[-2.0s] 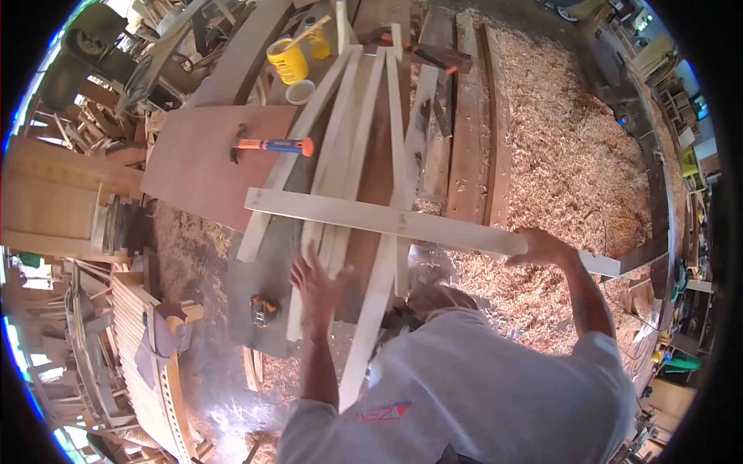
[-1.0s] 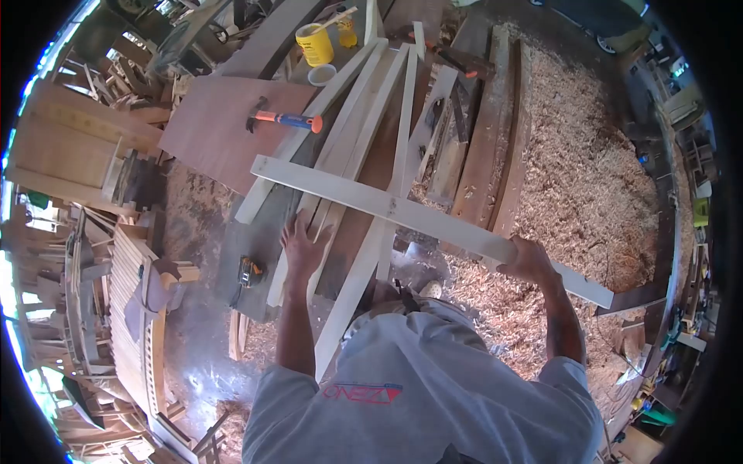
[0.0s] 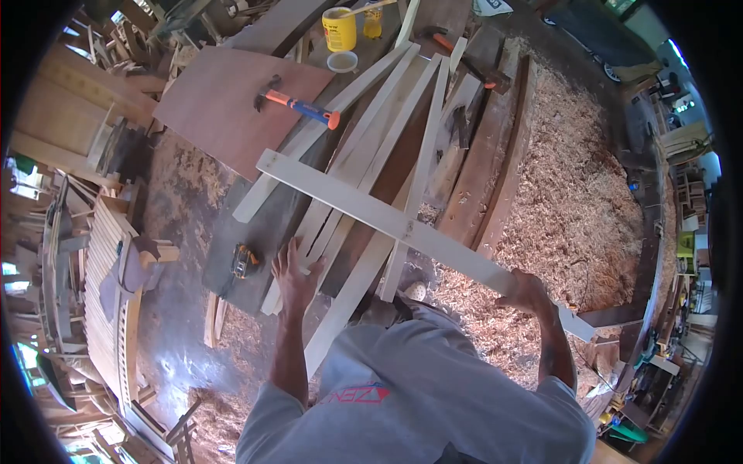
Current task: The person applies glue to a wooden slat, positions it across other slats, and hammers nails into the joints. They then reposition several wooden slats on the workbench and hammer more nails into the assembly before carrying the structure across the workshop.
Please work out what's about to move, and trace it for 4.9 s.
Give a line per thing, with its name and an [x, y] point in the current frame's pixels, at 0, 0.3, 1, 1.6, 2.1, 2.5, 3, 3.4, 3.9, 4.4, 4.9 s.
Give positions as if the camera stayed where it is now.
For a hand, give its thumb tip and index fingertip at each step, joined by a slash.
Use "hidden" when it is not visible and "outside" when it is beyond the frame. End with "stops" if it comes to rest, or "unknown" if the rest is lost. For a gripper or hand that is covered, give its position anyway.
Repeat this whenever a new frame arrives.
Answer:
left hand: [321, 258]/[292, 235] [334, 237]/[308, 211] [351, 171]/[343, 186] [346, 169]/[338, 182] [345, 168]/[339, 182] [342, 169]/[338, 180] [344, 164]/[340, 177] stops
right hand: [498, 302]/[510, 271] [490, 217]/[507, 184] [452, 12]/[457, 24] [457, 13]/[456, 19] [459, 13]/[458, 20] [467, 15]/[470, 24] [474, 13]/[468, 20] outside outside [423, 3]/[435, 15] [454, 23]/[458, 15]

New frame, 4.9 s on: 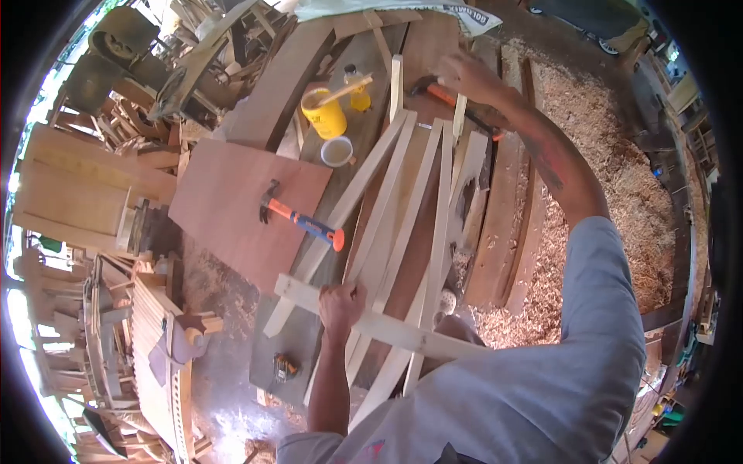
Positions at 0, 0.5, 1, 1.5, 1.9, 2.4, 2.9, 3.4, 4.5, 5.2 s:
pale wooden slat frame with long crosspiece: [420, 341] [420, 341] [420, 341] [423, 334] [423, 337] [428, 344] [434, 335] [424, 327] [426, 331] [424, 358]
left hand: [357, 281]/[351, 295] [346, 284]/[346, 286] [345, 389]/[312, 377] [351, 383]/[310, 373] [350, 381]/[310, 374] [351, 380]/[310, 373] [352, 382]/[311, 374] [351, 382]/[311, 373] [349, 365]/[324, 348] [356, 374]/[332, 360]
right hand: [443, 86]/[445, 72] [521, 342]/[528, 330] [470, 387]/[488, 363] [465, 343]/[463, 326] [466, 352]/[470, 329] [490, 368]/[487, 330] [485, 357]/[482, 324] [465, 344]/[463, 317] [464, 341]/[462, 318] [455, 371]/[464, 351]

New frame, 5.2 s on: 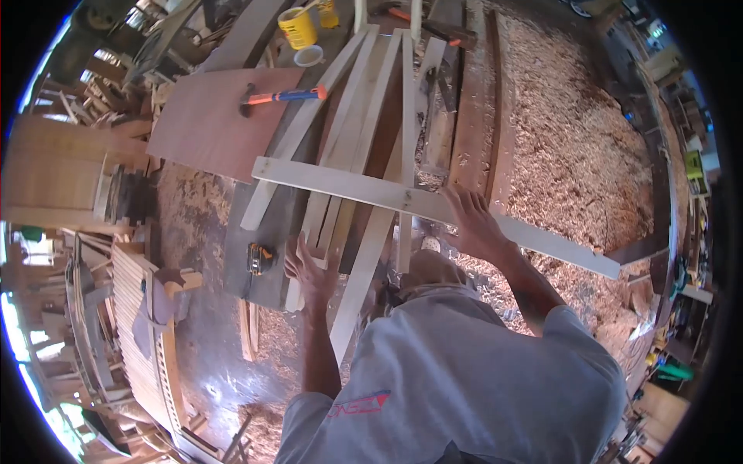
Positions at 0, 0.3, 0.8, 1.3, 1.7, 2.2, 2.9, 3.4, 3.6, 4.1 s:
pale wooden slat frame with long crosspiece: [407, 198] [408, 200] [414, 195] [415, 168] [459, 199] [410, 193] [398, 195] stops
left hand: [337, 247]/[310, 228] [413, 183]/[402, 167] [413, 189]/[405, 178] [411, 167]/[395, 150] [488, 224]/[475, 190] [420, 222]/[399, 181] [410, 173]/[396, 177] [405, 170]/[393, 176] [405, 178]/[389, 167] [376, 238]/[352, 220]
right hand: [444, 223]/[449, 191] [462, 296]/[467, 276] [447, 419]/[449, 417] [444, 435]/[443, 434] [462, 430]/[461, 432] [481, 396]/[480, 399] [535, 313]/[536, 310] [530, 344]/[531, 348] [520, 340]/[519, 341] [536, 314]/[538, 316]

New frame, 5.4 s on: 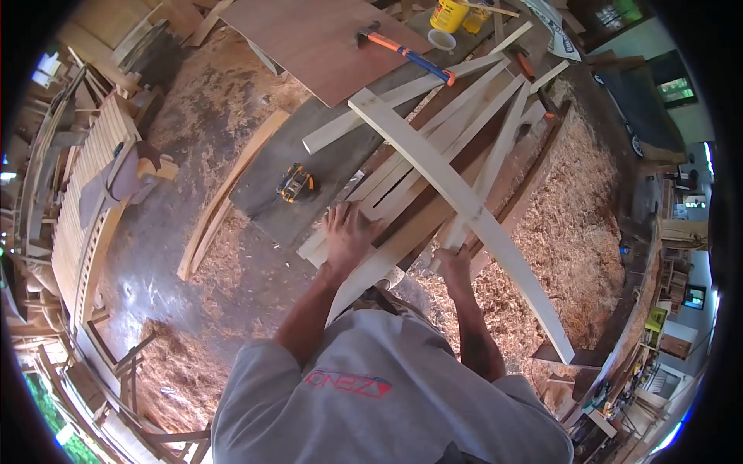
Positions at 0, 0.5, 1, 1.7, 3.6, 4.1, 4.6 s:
pale wooden slat frame with long crosspiece: [471, 209] [468, 208] [463, 200] [461, 195] [484, 228] [484, 228] hidden
left hand: [379, 222]/[360, 200] [379, 222]/[358, 199] [384, 225]/[369, 213] [385, 220]/[371, 210] unknown
right hand: [439, 247]/[445, 240] [436, 243]/[435, 252] [440, 193]/[457, 164] [449, 192]/[452, 167] unknown

